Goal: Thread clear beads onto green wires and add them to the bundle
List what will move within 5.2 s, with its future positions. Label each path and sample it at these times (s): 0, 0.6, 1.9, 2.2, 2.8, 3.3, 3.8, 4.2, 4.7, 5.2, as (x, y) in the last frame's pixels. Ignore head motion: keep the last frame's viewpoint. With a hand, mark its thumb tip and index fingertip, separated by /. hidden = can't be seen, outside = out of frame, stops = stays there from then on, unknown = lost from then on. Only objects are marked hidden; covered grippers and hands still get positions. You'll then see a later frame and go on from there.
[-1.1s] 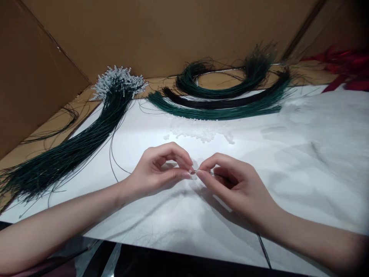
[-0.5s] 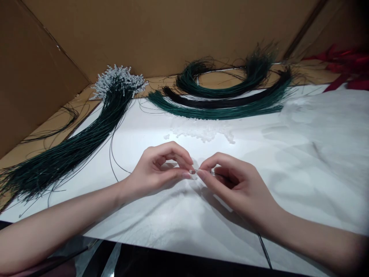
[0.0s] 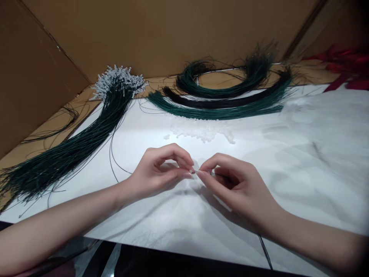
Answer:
green wire strands: (199, 172) (208, 174) (206, 173) (206, 173) (207, 173) (206, 173) (207, 173) (207, 175) stops
left hand: (192, 177)/(192, 167) (194, 178)/(196, 171) (192, 178)/(197, 169) (193, 178)/(196, 167) (193, 178)/(200, 170) (188, 175)/(198, 165) (190, 179)/(201, 168) (187, 179)/(199, 168) (166, 137)/(166, 136) (169, 138)/(167, 139)

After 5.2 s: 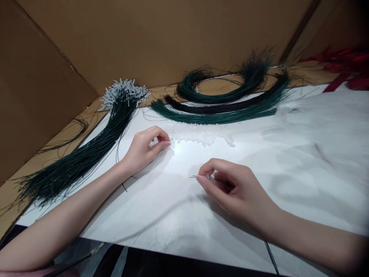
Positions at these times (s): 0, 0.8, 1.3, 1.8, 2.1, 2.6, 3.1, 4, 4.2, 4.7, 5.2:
small clear bead: (171, 143) (190, 175) (190, 174) (190, 175) (191, 176) (194, 177) (195, 177) (196, 176) (196, 176) (198, 175) (200, 177)
left hand: (170, 143)/(169, 144) (192, 180)/(190, 166) (192, 180)/(190, 167) (192, 179)/(191, 167) (192, 180)/(191, 168) (193, 180)/(194, 170) (191, 181)/(195, 169) (191, 183)/(197, 172) (191, 183)/(198, 173) (191, 182)/(198, 170) (190, 182)/(198, 170)

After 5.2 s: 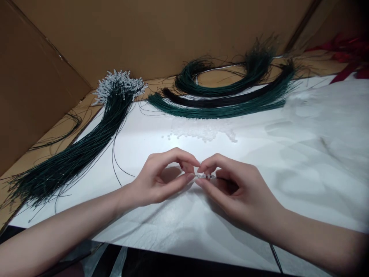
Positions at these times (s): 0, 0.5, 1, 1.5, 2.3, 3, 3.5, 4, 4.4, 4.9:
small clear bead: hidden hidden hidden (172, 138) (191, 178) (193, 181) (193, 180) (195, 180) stops
left hand: (191, 180)/(200, 168) (189, 181)/(199, 169) (184, 164)/(191, 157) (168, 136)/(170, 139) (192, 180)/(192, 168) (195, 186)/(195, 171) (196, 185)/(196, 169) (193, 185)/(198, 171) (193, 184)/(198, 171) (198, 183)/(204, 177)
right hand: (203, 181)/(203, 181) (202, 180)/(199, 182) (204, 181)/(203, 187) (204, 181)/(201, 186) (202, 177)/(203, 185) (203, 181)/(205, 189) (204, 179)/(206, 188) stops

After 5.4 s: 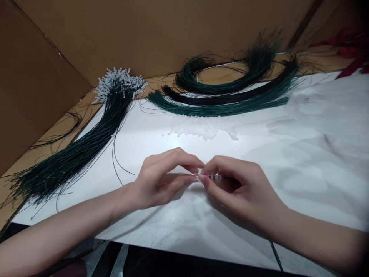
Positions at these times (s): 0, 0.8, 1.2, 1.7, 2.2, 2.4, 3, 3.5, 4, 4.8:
left hand: (197, 182)/(204, 167) (194, 182)/(201, 164) (193, 180)/(201, 161) (193, 179)/(201, 162) (193, 181)/(203, 161) (193, 179)/(202, 164) (193, 180)/(201, 165) (191, 181)/(195, 170) (186, 166)/(193, 159) (195, 179)/(194, 177)
right hand: (207, 178)/(207, 186) (208, 180)/(205, 186) (207, 178)/(207, 186) (206, 179)/(205, 179) (207, 178)/(207, 181) (207, 180)/(208, 182) (207, 181)/(207, 184) (205, 181)/(204, 184) (203, 176)/(205, 180) (201, 177)/(202, 178)

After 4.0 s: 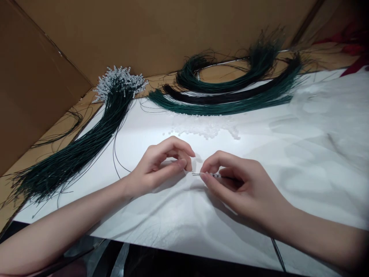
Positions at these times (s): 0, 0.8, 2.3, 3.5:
green wire strands: (214, 175) (215, 174) (214, 183) (199, 180)
left hand: (187, 165)/(194, 157) (196, 178)/(195, 176) (195, 183)/(198, 184) (180, 172)/(179, 168)
right hand: (204, 175)/(206, 179) (202, 176)/(203, 177) (201, 184)/(207, 194) (203, 180)/(214, 189)

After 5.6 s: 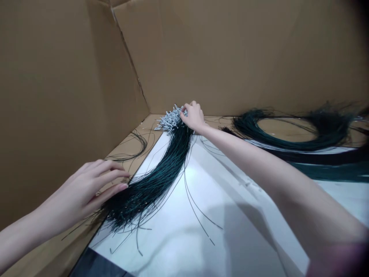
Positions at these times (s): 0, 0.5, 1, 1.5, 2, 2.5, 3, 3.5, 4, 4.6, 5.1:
green wire strands: (189, 142) (184, 168) (184, 172) (185, 172) hidden hidden hidden hidden hidden hidden hidden
left hand: (124, 184)/(131, 177) (176, 177)/(179, 178) (175, 178)/(178, 175) (176, 177)/(179, 173) (247, 160)/(244, 159) (279, 157)/(277, 156) (276, 151)/(274, 153) (278, 152)/(275, 154) (280, 151)/(280, 155) (295, 155)/(289, 155) (292, 151)/(289, 152)
right hand: (180, 113)/(182, 110) (182, 163)/(182, 157) (182, 169)/(182, 163) (184, 171)/(185, 165) (297, 211)/(296, 217) (314, 232)/(309, 236) (316, 232)/(312, 237) (316, 233)/(313, 239) (320, 235)/(317, 241) (323, 236)/(321, 242) (324, 238)/(319, 242)

